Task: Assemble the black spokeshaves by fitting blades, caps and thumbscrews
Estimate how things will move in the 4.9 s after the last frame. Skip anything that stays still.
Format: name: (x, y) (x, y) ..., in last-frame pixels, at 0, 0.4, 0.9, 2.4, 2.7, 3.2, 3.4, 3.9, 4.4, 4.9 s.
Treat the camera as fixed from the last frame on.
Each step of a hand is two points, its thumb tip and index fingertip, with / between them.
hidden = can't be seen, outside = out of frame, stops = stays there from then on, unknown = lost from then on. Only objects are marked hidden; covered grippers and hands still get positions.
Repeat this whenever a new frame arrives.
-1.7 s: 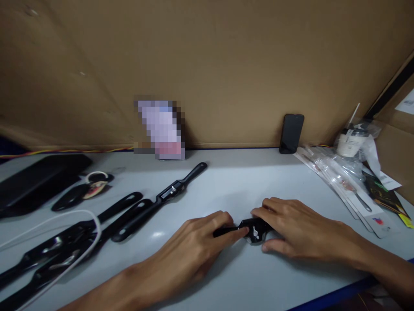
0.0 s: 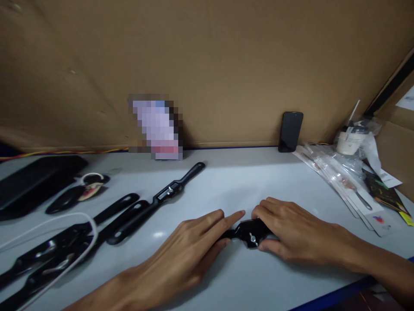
black spokeshave: (250, 231) (251, 227) (240, 217) (282, 174) (254, 195) (236, 221) stops
black spokeshave: (168, 192) (168, 192) (168, 192) (189, 190) (185, 181) (170, 196) stops
silver thumbscrew: (253, 238) (253, 231) hidden hidden hidden (238, 221) (239, 222) (238, 225) stops
left hand: (221, 233)/(246, 212) (225, 232)/(244, 213) (232, 246)/(248, 236) (215, 197)/(215, 187) (194, 180)/(213, 170) (234, 233)/(240, 216) (231, 229)/(236, 216) (235, 235)/(234, 221) stops
right hand: (260, 246)/(255, 230) (267, 244)/(263, 223) (252, 210)/(240, 201) (295, 182)/(281, 179) (277, 202)/(252, 200) (247, 225)/(243, 220) (248, 226)/(244, 221) (252, 223)/(251, 229) (254, 228)/(255, 232) (257, 227)/(228, 196)

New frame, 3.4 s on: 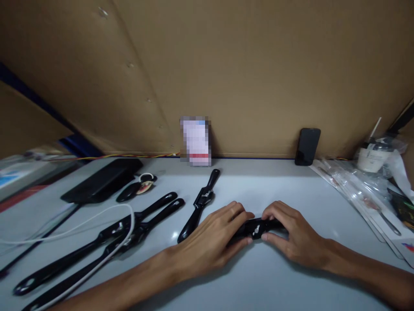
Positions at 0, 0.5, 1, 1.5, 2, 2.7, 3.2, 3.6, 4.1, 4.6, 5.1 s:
black spokeshave: (255, 227) (253, 230) (254, 231) (254, 230) (254, 231) (254, 230) (254, 229) (254, 231) (252, 229) (251, 226) (251, 211)
left hand: (250, 235)/(254, 223) (253, 242)/(251, 228) (254, 243)/(251, 229) (254, 244)/(250, 227) (253, 242)/(251, 227) (253, 243)/(250, 229) (253, 243)/(252, 228) (254, 242)/(246, 233) (254, 236)/(249, 228) (246, 235)/(255, 222) (237, 218)/(249, 204)
right hand: (265, 234)/(262, 228) (269, 232)/(268, 237) (270, 237)/(272, 241) (273, 237)/(248, 203) (265, 237)/(261, 231) (265, 241)/(246, 217) (270, 221)/(263, 219) (272, 229)/(250, 227) (262, 236)/(248, 230) (258, 232)/(252, 233) (266, 235)/(255, 235)

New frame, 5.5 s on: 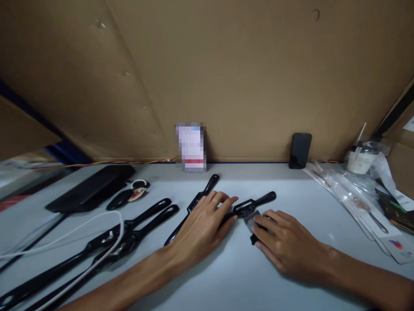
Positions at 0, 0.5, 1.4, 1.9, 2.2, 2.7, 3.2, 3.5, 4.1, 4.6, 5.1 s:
black spokeshave: (245, 207) (264, 195) (248, 183) stops
black spokeshave: (198, 201) (209, 194) (236, 267) (249, 239) (248, 238) (250, 237) stops
small black spokeshave cap: (254, 239) (271, 220) (255, 197) stops
flat steel blade: (252, 221) (257, 210) (265, 191) stops
silver thumbscrew: hidden hidden (232, 274) (247, 243) (249, 241) (252, 240) stops
left hand: (231, 211)/(238, 200) (229, 207)/(226, 183) (232, 224)/(245, 220) (239, 224)/(242, 222) (242, 246)/(248, 235) (246, 246)/(250, 233) (247, 243)/(238, 240) (247, 245)/(237, 241) (247, 244)/(240, 239) stops
right hand: (255, 242)/(250, 233) (269, 223)/(265, 204) (251, 260)/(261, 249) (270, 203)/(261, 201) (269, 238)/(260, 241) (266, 228)/(256, 227) (264, 237)/(245, 212) (264, 236)/(243, 207) (261, 241)/(265, 251) (259, 245)/(258, 240) (263, 236)/(263, 241)

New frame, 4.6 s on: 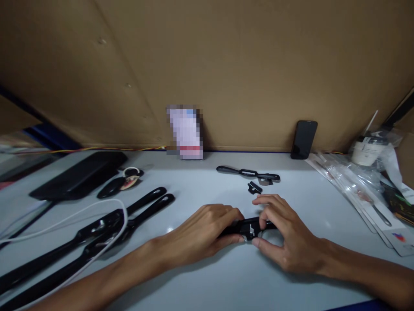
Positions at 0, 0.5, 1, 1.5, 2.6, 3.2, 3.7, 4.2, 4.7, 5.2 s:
right hand: (259, 236)/(257, 231) (263, 228)/(263, 232) (267, 232)/(251, 192) (270, 207)/(261, 205) (258, 229)/(252, 228) (258, 230)/(240, 219) (255, 235)/(241, 229) (258, 221)/(253, 226) (260, 235)/(239, 234) (250, 249)/(240, 219)

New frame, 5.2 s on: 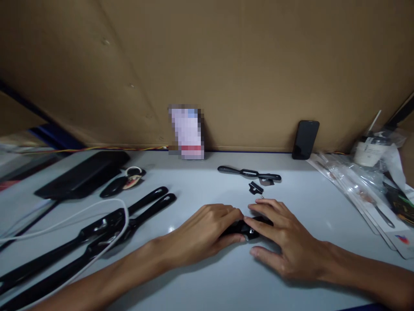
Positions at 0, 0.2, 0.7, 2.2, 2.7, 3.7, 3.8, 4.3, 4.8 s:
black spokeshave: (248, 226) (251, 226) (250, 227) (248, 227) (247, 227) (235, 181) stops
black spokeshave: (100, 226) (100, 226) (100, 226) (100, 226) (100, 226) (100, 226) (100, 226) (103, 226) (225, 223)
black spokeshave: (113, 238) (113, 238) (113, 238) (113, 238) (113, 238) (113, 238) (113, 238) (114, 239) (227, 251)
silver thumbscrew: (251, 232) (253, 228) (252, 231) (252, 227) (256, 221) (263, 197) stops
left hand: (248, 234)/(239, 230) (249, 237)/(242, 228) (248, 235)/(243, 227) (247, 235)/(241, 229) (249, 239)/(243, 226) (228, 193)/(235, 189) (227, 197)/(234, 189) (135, 243)/(144, 210) (237, 283)/(252, 234)
right hand: (250, 249)/(241, 220) (261, 225)/(251, 217) (261, 234)/(251, 229) (254, 235)/(250, 231) (265, 233)/(253, 238) (275, 186)/(269, 177) (273, 188)/(268, 176) (266, 190)/(264, 177) (271, 183)/(268, 174)

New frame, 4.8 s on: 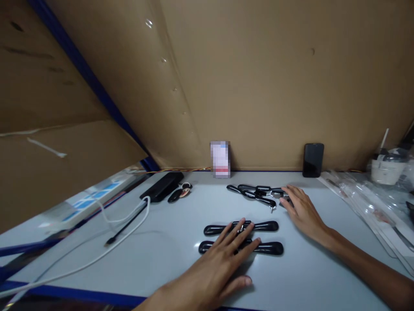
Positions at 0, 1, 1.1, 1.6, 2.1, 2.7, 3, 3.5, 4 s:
black spokeshave: (241, 227) (200, 205) stops
black spokeshave: (241, 248) (275, 236) (275, 236) (277, 237) stops
left hand: (249, 281)/(262, 240) (258, 237)/(263, 236) (261, 240)/(263, 239) (265, 247)/(263, 239) stops
right hand: (281, 198)/(279, 190) (290, 194)/(285, 189) (285, 193)/(281, 189) (243, 159)/(228, 142) (236, 150)/(230, 138) (230, 151)/(227, 142) (231, 151)/(227, 141) (231, 152)/(228, 141) (231, 176)/(235, 171)

